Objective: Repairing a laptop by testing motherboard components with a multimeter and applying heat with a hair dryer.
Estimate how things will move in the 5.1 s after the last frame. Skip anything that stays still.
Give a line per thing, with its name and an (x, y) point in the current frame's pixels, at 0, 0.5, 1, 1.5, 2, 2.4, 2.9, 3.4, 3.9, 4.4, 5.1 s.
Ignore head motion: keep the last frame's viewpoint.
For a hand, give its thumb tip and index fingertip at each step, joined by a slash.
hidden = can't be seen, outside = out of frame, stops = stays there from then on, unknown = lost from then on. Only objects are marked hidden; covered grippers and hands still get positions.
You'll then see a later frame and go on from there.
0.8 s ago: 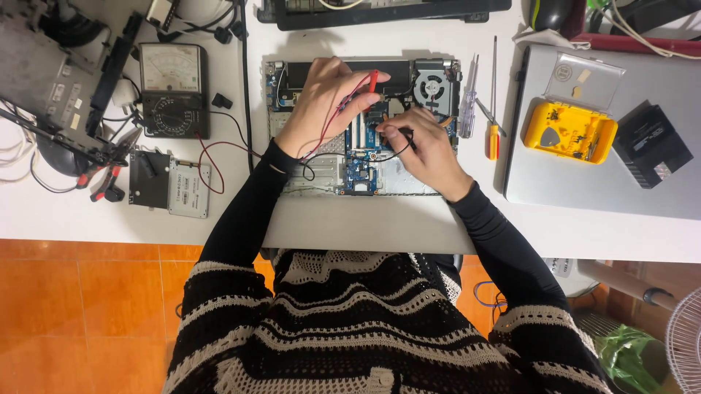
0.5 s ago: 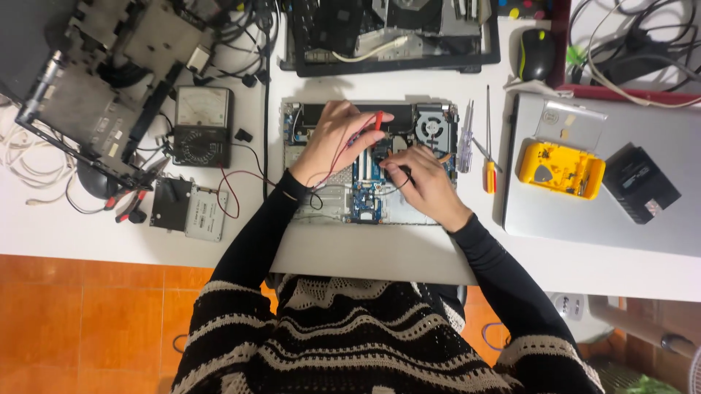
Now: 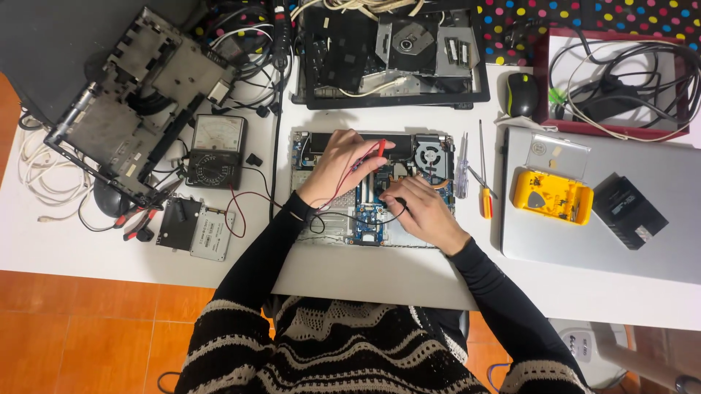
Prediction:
black multimeter probe: (396, 199) (397, 198) (396, 197) (397, 201) (397, 199) (400, 198) (399, 196) (401, 193) (407, 179) stops
right hand: (388, 199)/(388, 196) (387, 199)/(388, 196) (388, 198)/(389, 194) (386, 202)/(391, 197) (388, 202)/(392, 197) (389, 202)/(394, 198) (389, 200)/(393, 197) (391, 195)/(392, 194) (397, 181)/(394, 180) stops

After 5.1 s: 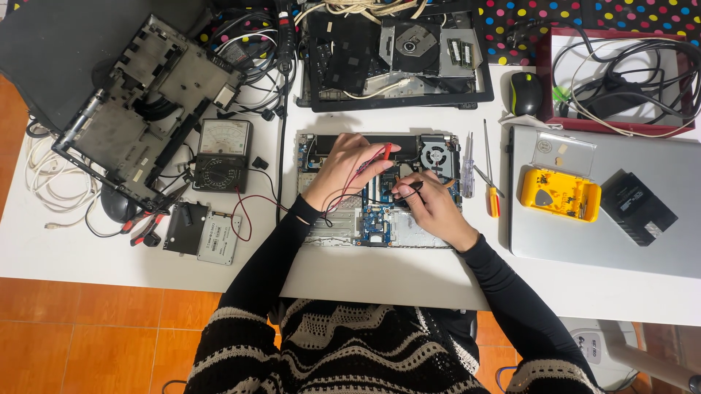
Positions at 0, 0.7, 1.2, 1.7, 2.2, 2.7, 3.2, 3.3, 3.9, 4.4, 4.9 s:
red multimeter probe: (387, 152) (387, 153) (386, 153) (386, 152) (386, 152) (385, 153) (385, 153) (385, 153) (385, 153) (382, 155) (376, 163)
left hand: (390, 167)/(397, 149) (391, 167)/(397, 149) (390, 167)/(396, 149) (389, 167)/(395, 147) (389, 167)/(395, 146) (389, 167)/(395, 147) (389, 167)/(395, 147) (388, 167)/(395, 147) (388, 168)/(394, 148) (385, 170)/(384, 154) (381, 174)/(383, 159)

